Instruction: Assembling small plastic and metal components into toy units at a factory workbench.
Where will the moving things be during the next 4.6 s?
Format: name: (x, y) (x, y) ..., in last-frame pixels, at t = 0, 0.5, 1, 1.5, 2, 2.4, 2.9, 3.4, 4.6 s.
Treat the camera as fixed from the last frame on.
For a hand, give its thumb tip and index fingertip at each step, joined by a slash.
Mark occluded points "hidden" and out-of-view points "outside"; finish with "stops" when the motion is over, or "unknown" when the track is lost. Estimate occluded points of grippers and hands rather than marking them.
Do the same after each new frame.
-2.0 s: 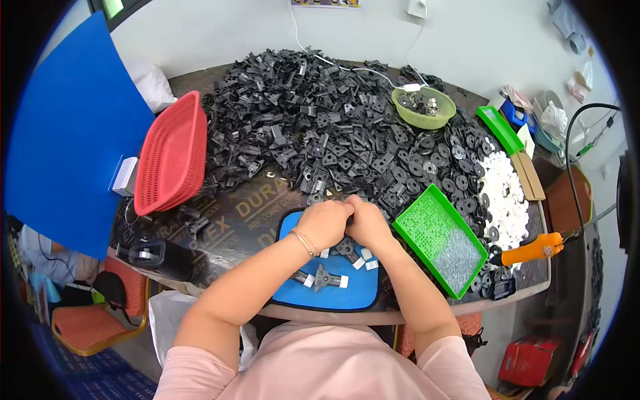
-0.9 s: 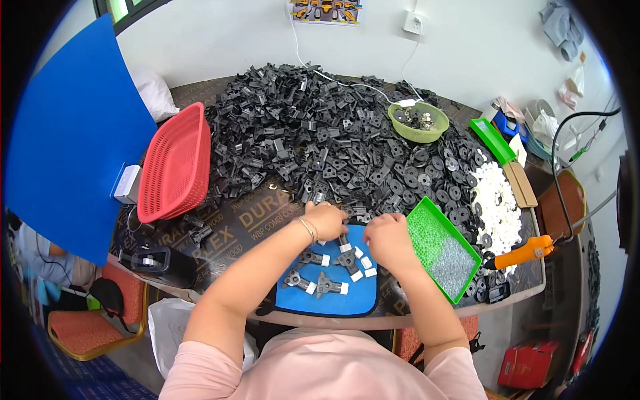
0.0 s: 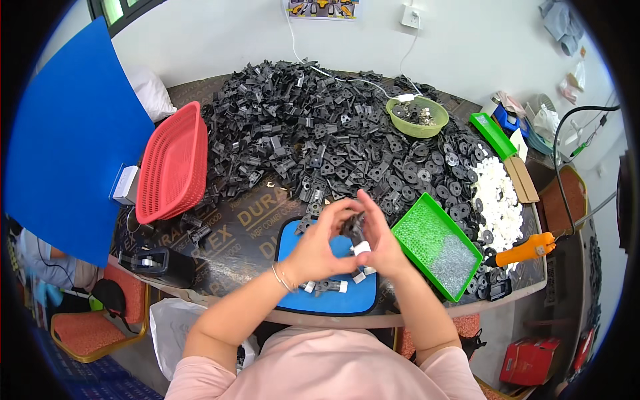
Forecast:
black three-lobed plastic unit with white cap: (356, 233) (355, 264) (344, 238) (340, 229) stops
black three-lobed plastic housing: hidden hidden hidden hidden hidden (269, 142) (296, 209) (320, 240) (308, 255)
left hand: (363, 261)/(353, 201) (360, 297)/(345, 250) (342, 249)/(338, 220) (281, 164)/(279, 146) (276, 162)/(284, 155) (271, 159)/(277, 151) (283, 207)/(289, 198) (302, 227)/(318, 224) (305, 259)/(307, 245)
right hand: (358, 262)/(363, 190) (348, 302)/(345, 237) (365, 200)/(362, 190) (364, 190)/(361, 171) (361, 206)/(357, 184) (385, 160)/(385, 153) (358, 193)/(361, 187) (333, 242)/(332, 232) (377, 225)/(374, 218)

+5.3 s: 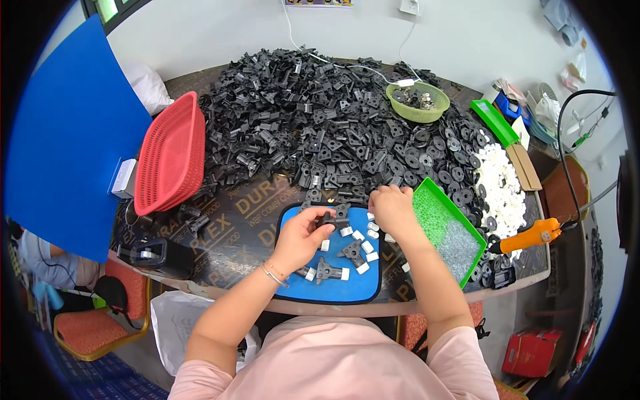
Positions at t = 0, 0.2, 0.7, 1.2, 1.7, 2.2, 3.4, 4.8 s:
black three-lobed plastic housing: (328, 219) (341, 212) (361, 213) stops
black three-lobed plastic housing: hidden hidden hidden hidden hidden hidden (288, 180) (321, 256)
black plastic housing half: hidden hidden hidden hidden hidden hidden (321, 188) (327, 239)
left hand: (331, 229)/(334, 215) (338, 220)/(342, 207) (356, 224)/(361, 214) (360, 222)/(363, 215) (368, 223)/(365, 208) (323, 242)/(322, 230) (285, 193)/(290, 172) (318, 235)/(323, 240)
right hand: (374, 209)/(374, 205) (362, 215)/(364, 206) (358, 225)/(357, 198) (370, 227)/(371, 215) (389, 234)/(385, 233) (367, 245)/(362, 234) (322, 200)/(326, 182) (332, 245)/(331, 224)

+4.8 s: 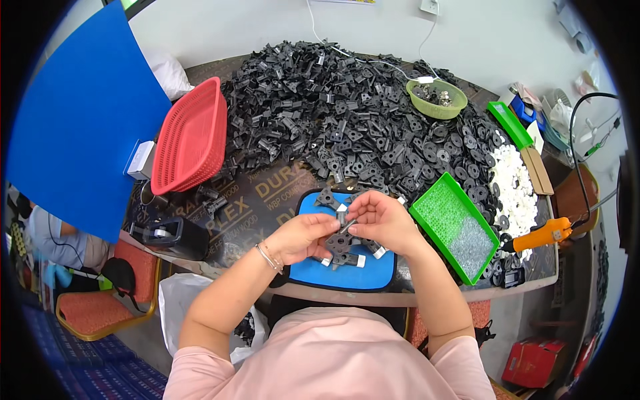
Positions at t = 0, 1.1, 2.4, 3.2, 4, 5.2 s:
black three-lobed plastic housing: (338, 242) (338, 240) (368, 266) hidden (381, 275) (381, 275)
small white plastic cap: hidden hidden (378, 271) hidden (397, 274) (397, 274)
left hand: (336, 221)/(341, 227) (342, 248)/(346, 230) (366, 276)/(372, 261) (381, 283)/(382, 277) (322, 225)/(314, 216) (308, 192)/(308, 185)
right hand: (350, 231)/(350, 210) (352, 238)/(352, 224) (375, 277)/(377, 268) (377, 280)/(379, 273) (396, 260)/(397, 244) (343, 181)/(338, 164)

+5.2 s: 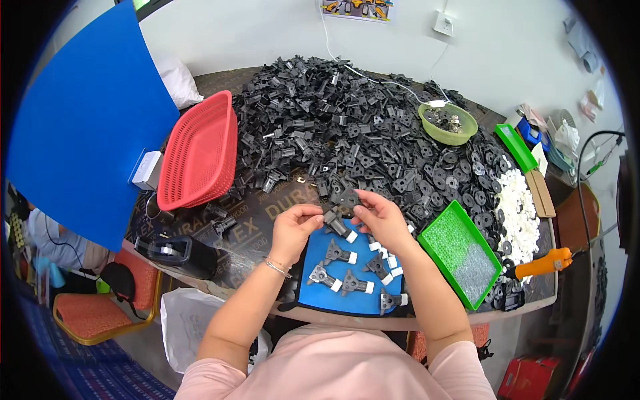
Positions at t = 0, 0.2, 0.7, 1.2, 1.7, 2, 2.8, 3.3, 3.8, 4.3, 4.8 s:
black three-lobed plastic housing: (344, 196) (366, 208) (367, 226) (367, 228) (347, 234) (350, 235) (351, 256) (354, 259) (357, 268) (361, 278) (360, 280)
black plastic housing half: hidden (317, 212) (319, 214) (321, 217) (340, 250) (348, 253) hidden hidden hidden hidden hidden
left hand: (319, 216)/(320, 209) (320, 219)/(319, 202) (322, 215)/(321, 204) (326, 235)/(332, 210) (329, 219)/(333, 233) (335, 229)/(348, 246) (353, 268)/(348, 262) (351, 272)/(354, 254) (354, 281)/(359, 259) (345, 263)/(362, 262) (342, 262)/(358, 263)
right hand: (355, 207)/(351, 190) (372, 216)/(369, 196) (379, 226)/(383, 215) (380, 229)/(383, 219) (364, 242)/(366, 226) (365, 244)/(368, 231) (363, 257)/(366, 242) (366, 265)/(375, 241) (372, 272)/(381, 246) (377, 278)/(384, 259) (378, 277)/(387, 262)

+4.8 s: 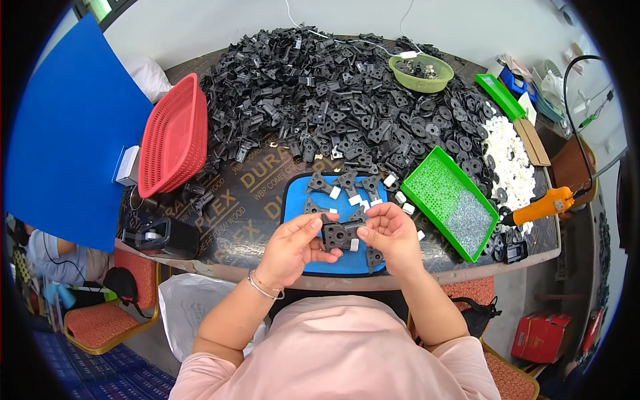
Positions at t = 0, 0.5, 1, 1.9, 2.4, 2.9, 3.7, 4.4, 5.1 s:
black three-lobed plastic housing: (339, 236) (339, 233) (343, 249) (375, 220) (388, 230) (385, 221) (315, 264) stops
left hand: (316, 218)/(336, 219) (327, 233)/(337, 222) (331, 253)/(338, 237) (374, 228)/(382, 213) (377, 234)/(387, 225) (375, 224)/(379, 213) (306, 261)/(294, 254) (309, 230)/(313, 212) (247, 152)/(252, 145)
right hand: (359, 232)/(367, 214) (354, 232)/(366, 216) (359, 254)/(358, 244) (386, 231)/(385, 225) (382, 238)/(382, 225) (384, 235)/(385, 219) (389, 218)/(385, 206) (367, 218)/(366, 205) (355, 199)/(359, 187)

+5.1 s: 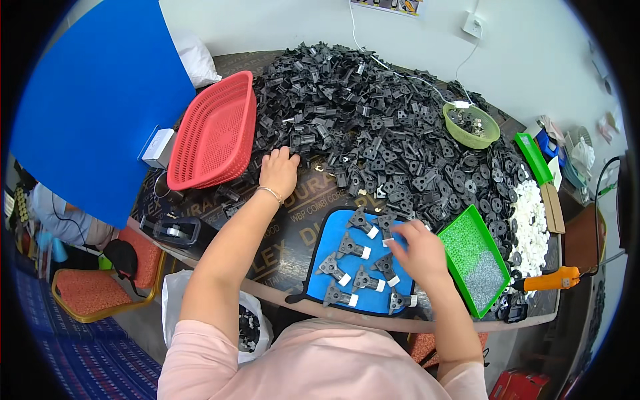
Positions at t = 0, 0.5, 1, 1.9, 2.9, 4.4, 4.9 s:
black plastic housing half: hidden (291, 179) (323, 216) (328, 222) (349, 234) (312, 219) (346, 252)
black plastic housing half: hidden (350, 161) (367, 179) (339, 214) (358, 224) (330, 194) (365, 231)
left hand: (289, 166)/(295, 160) (299, 184)/(293, 171) (321, 195)/(322, 198) (316, 198)/(332, 205) (346, 232)/(351, 221) (317, 189)/(323, 189) (347, 225)/(355, 219)
right hand: (391, 242)/(397, 231) (351, 175)/(353, 169) (369, 187)/(371, 173) (355, 214)/(352, 210) (364, 232)/(367, 224) (342, 199)/(339, 185) (378, 238)/(385, 231)

